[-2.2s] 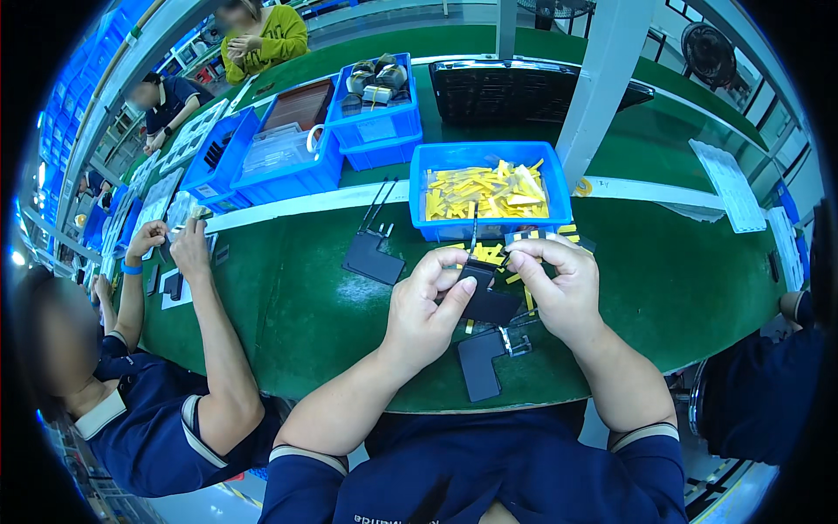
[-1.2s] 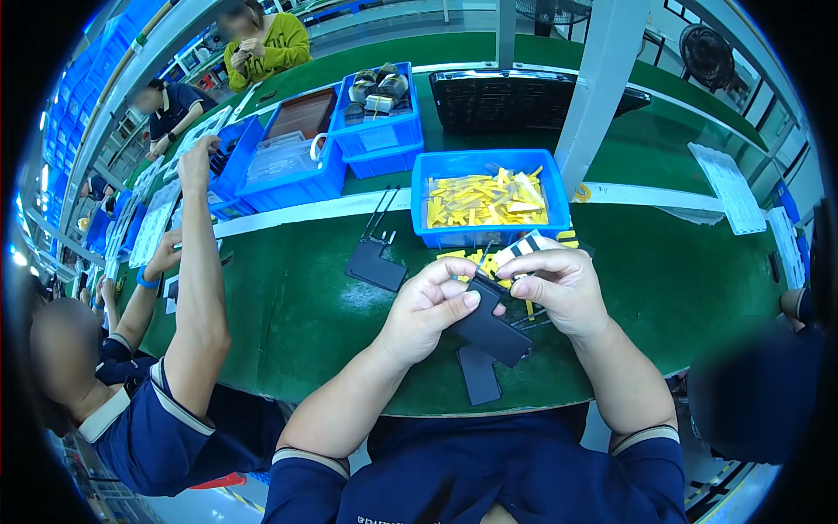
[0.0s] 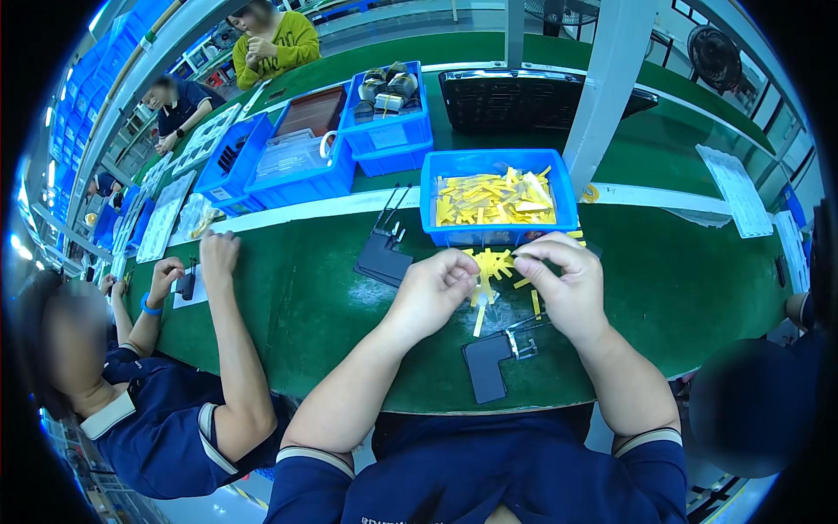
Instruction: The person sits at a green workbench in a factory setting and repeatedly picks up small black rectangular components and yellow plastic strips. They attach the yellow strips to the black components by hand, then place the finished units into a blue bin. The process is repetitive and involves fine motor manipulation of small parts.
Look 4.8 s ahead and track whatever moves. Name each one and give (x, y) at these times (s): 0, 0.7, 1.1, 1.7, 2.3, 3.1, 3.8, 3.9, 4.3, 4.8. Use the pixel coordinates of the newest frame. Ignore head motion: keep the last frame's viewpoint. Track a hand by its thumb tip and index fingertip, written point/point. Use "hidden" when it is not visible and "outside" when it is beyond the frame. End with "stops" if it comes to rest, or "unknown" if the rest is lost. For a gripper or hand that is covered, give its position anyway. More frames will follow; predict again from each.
black L-shaped component with wires: (484, 363) (499, 358) (494, 335) (497, 318) (499, 318) (497, 308) stops
left hand: (474, 287)/(473, 273) (493, 394)/(492, 334) (499, 311)/(492, 303) (487, 294)/(494, 276) (487, 294)/(492, 277) (480, 288)/(480, 269) (485, 298)/(481, 270) (488, 298)/(483, 268) (491, 301)/(484, 264) (487, 297)/(482, 250)
right hand: (520, 264)/(521, 255) (527, 260)/(527, 247) (520, 278)/(515, 265) (516, 278)/(516, 267) (510, 278)/(512, 269) (513, 286)/(515, 277) (502, 300)/(506, 293) stops

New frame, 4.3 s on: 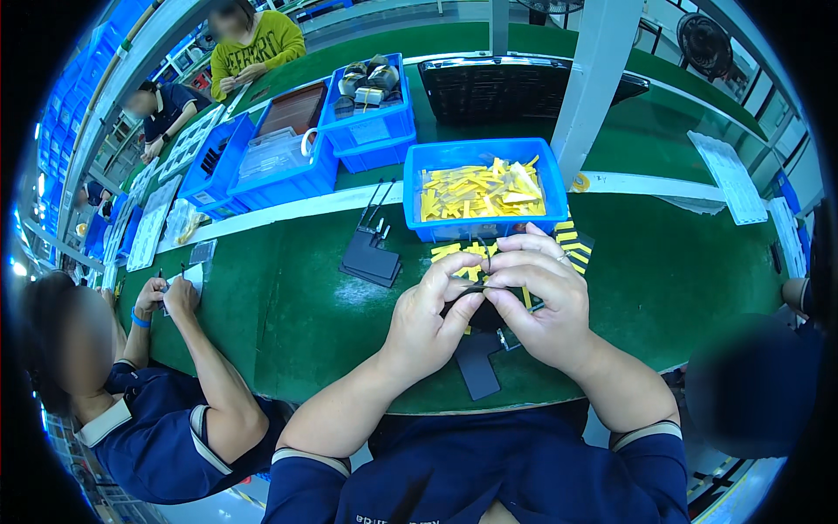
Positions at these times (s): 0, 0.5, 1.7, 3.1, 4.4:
left hand: (479, 297)/(471, 259) (476, 293)/(469, 244) (464, 284)/(459, 260) (464, 286)/(458, 261) unknown
right hand: (491, 291)/(496, 284) (493, 294)/(497, 288) (499, 274)/(507, 265) (509, 257)/(500, 246) (505, 286)/(494, 271)

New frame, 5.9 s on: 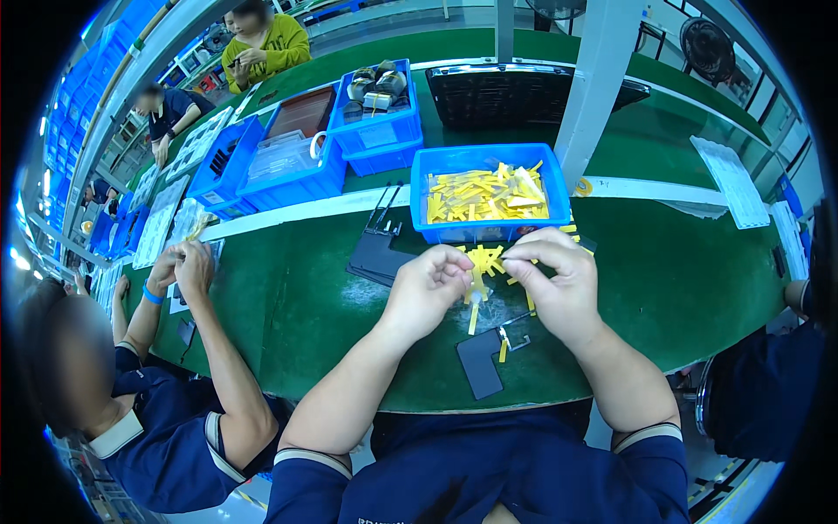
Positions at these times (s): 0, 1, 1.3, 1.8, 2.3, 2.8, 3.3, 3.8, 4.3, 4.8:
black L-shaped component with wires: (478, 360) (489, 310) (487, 311) (490, 312) (492, 310) (484, 302) stops
left hand: (471, 281)/(468, 269) (482, 293)/(483, 274) (482, 298)/(482, 275) (484, 300)/(484, 274) (485, 299)/(483, 272) (480, 294)/(471, 265) (477, 293)/(466, 265) (485, 303)/(479, 259) (472, 287)/(462, 258) (476, 289)/(467, 262)
right hand: (509, 265)/(510, 257) (506, 270)/(505, 258) (504, 272)/(506, 263) (503, 272)/(505, 266) (498, 279)/(501, 267) (503, 285)/(502, 275) (492, 296)/(495, 292) (494, 298)/(500, 289) (511, 274)/(515, 268) (508, 272)/(509, 267)

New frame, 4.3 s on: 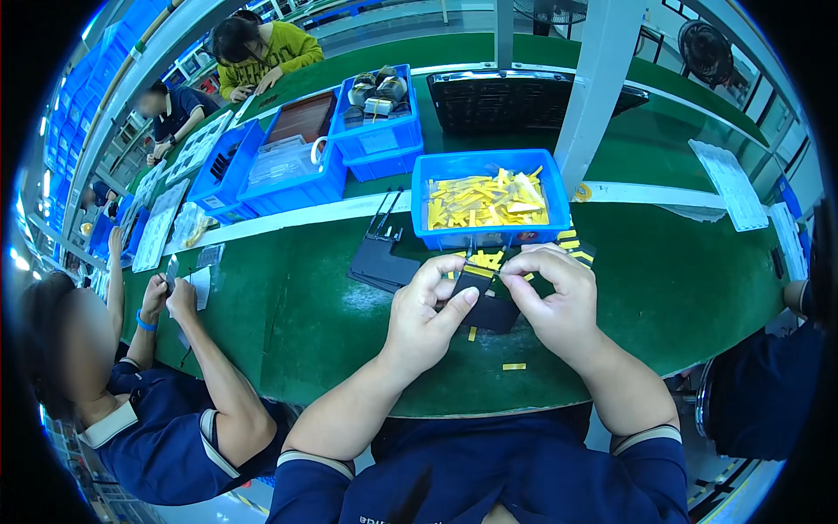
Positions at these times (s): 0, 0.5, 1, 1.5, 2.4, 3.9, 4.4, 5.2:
black L-shaped component with wires: (483, 304) (484, 306) (489, 301) (500, 282) (488, 300) (489, 326) (458, 284) (476, 286)
left hand: (472, 293)/(462, 264) (476, 294)/(467, 267) (485, 298)/(474, 269) (496, 300)/(488, 268) (473, 293)/(467, 266) (476, 301)/(480, 274) (439, 265)/(435, 237) (464, 268)/(458, 245)
right hand: (511, 279)/(515, 274) (508, 277)/(509, 272) (508, 277)/(513, 274) (519, 273)/(522, 274) (519, 260)/(517, 245) (511, 286)/(498, 266) (499, 265)/(489, 254) (528, 246)/(523, 239)

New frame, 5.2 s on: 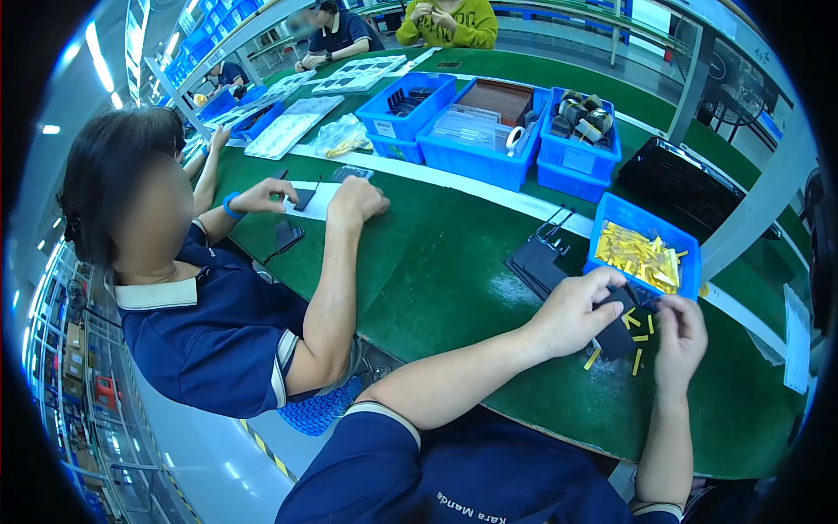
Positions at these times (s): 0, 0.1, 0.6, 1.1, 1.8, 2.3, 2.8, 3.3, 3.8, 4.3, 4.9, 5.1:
black L-shaped component with wires: (615, 326) (617, 338) (618, 355) (613, 353) (608, 357) (615, 366) (621, 347) (618, 352) (612, 371) (617, 353) (615, 345) (616, 346)
left hand: (614, 307)/(618, 286) (619, 323)/(622, 299) (622, 339)/(625, 316) (620, 342)/(618, 324) (614, 350)/(617, 329) (613, 354)/(615, 336) (619, 336)/(619, 326) (617, 336)/(619, 329) (619, 355)/(620, 348) (617, 345)/(625, 309) (610, 331)/(611, 323) (610, 331)/(611, 325)
right hand: (661, 313)/(660, 305) (658, 323)/(658, 313) (643, 335)/(645, 328) (640, 332)/(637, 334) (633, 344)/(632, 333) (636, 350)/(640, 343) (635, 336)/(640, 331) (626, 346)/(634, 342) (622, 360)/(633, 357) (629, 341)/(631, 330) (623, 327)/(621, 320) (623, 326)/(621, 321)

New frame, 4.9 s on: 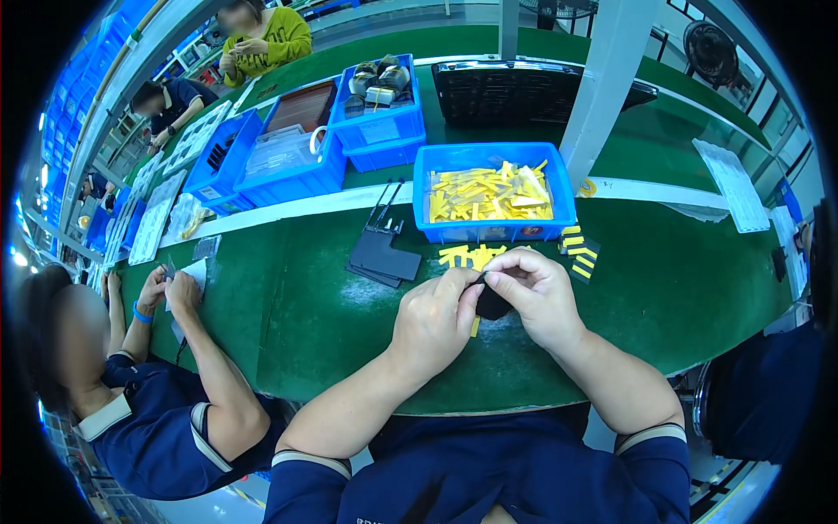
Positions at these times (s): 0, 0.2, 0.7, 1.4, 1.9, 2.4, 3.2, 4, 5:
black L-shaped component with wires: (490, 300) (491, 301) (492, 301) (491, 299) (487, 300) (492, 295) (484, 295) (481, 314) (311, 254)
left hand: (478, 288)/(472, 280) (476, 289)/(472, 282) (474, 288)/(473, 281) (476, 291)/(471, 281) (476, 291)/(471, 280) (472, 290)/(468, 281) (467, 280)/(464, 273) (474, 297)/(471, 290) (418, 264)/(351, 219)
right hand: (491, 277)/(486, 271) (489, 276)/(486, 272) (491, 276)/(490, 272) (492, 279)/(491, 273) (492, 284)/(490, 277) (503, 274)/(498, 267) (508, 276)/(508, 265) (493, 297)/(496, 291) (480, 316)/(476, 286)

